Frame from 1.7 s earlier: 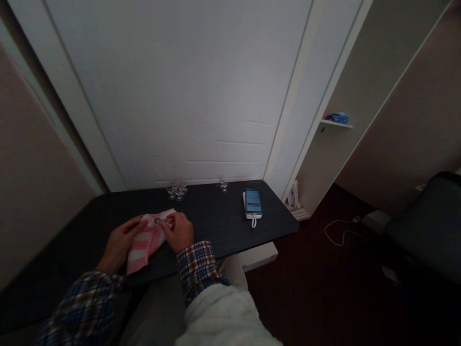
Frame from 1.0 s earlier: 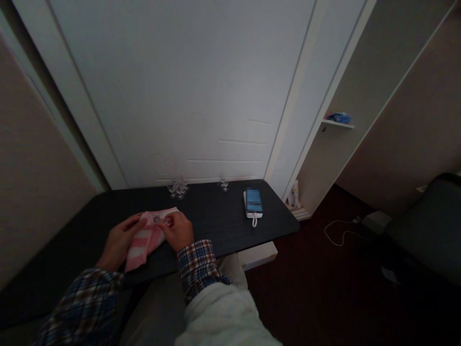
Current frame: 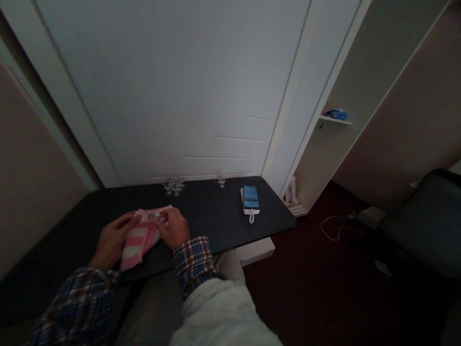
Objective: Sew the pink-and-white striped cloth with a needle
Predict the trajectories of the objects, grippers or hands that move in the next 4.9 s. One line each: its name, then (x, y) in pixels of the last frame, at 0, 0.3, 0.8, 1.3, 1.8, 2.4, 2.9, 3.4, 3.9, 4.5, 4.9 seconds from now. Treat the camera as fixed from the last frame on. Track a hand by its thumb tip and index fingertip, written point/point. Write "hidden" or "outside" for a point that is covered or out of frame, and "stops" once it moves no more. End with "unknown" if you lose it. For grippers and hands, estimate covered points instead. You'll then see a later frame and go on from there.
right hand: (152, 225)/(161, 214) (153, 224)/(162, 216) (156, 220)/(163, 218) (161, 221)/(161, 213) (155, 222)/(162, 215) (157, 221)/(162, 213) (155, 221)/(161, 217) (162, 219)/(162, 212) (157, 221)/(161, 216) stops

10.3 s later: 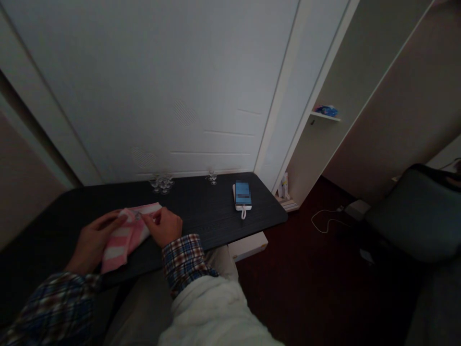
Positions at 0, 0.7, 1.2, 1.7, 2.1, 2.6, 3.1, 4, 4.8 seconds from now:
right hand: (144, 218)/(154, 218) (146, 218)/(153, 209) (142, 218)/(153, 217) (150, 216)/(155, 210) (150, 216)/(156, 212) (150, 217)/(153, 209) (147, 219)/(152, 211) (147, 220)/(152, 211) (148, 217)/(153, 215)

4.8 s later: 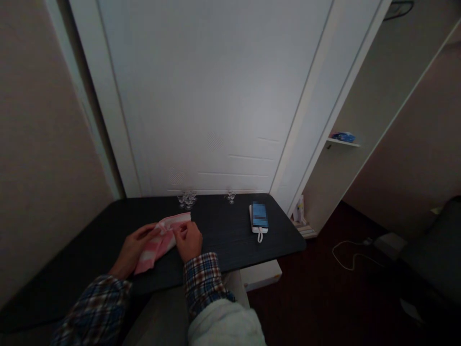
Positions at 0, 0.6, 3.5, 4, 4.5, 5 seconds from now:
right hand: (177, 230)/(181, 229) (177, 232)/(181, 223) (282, 258)/(277, 249) (171, 241)/(176, 228) (180, 238)/(177, 229) (183, 234)/(178, 226)

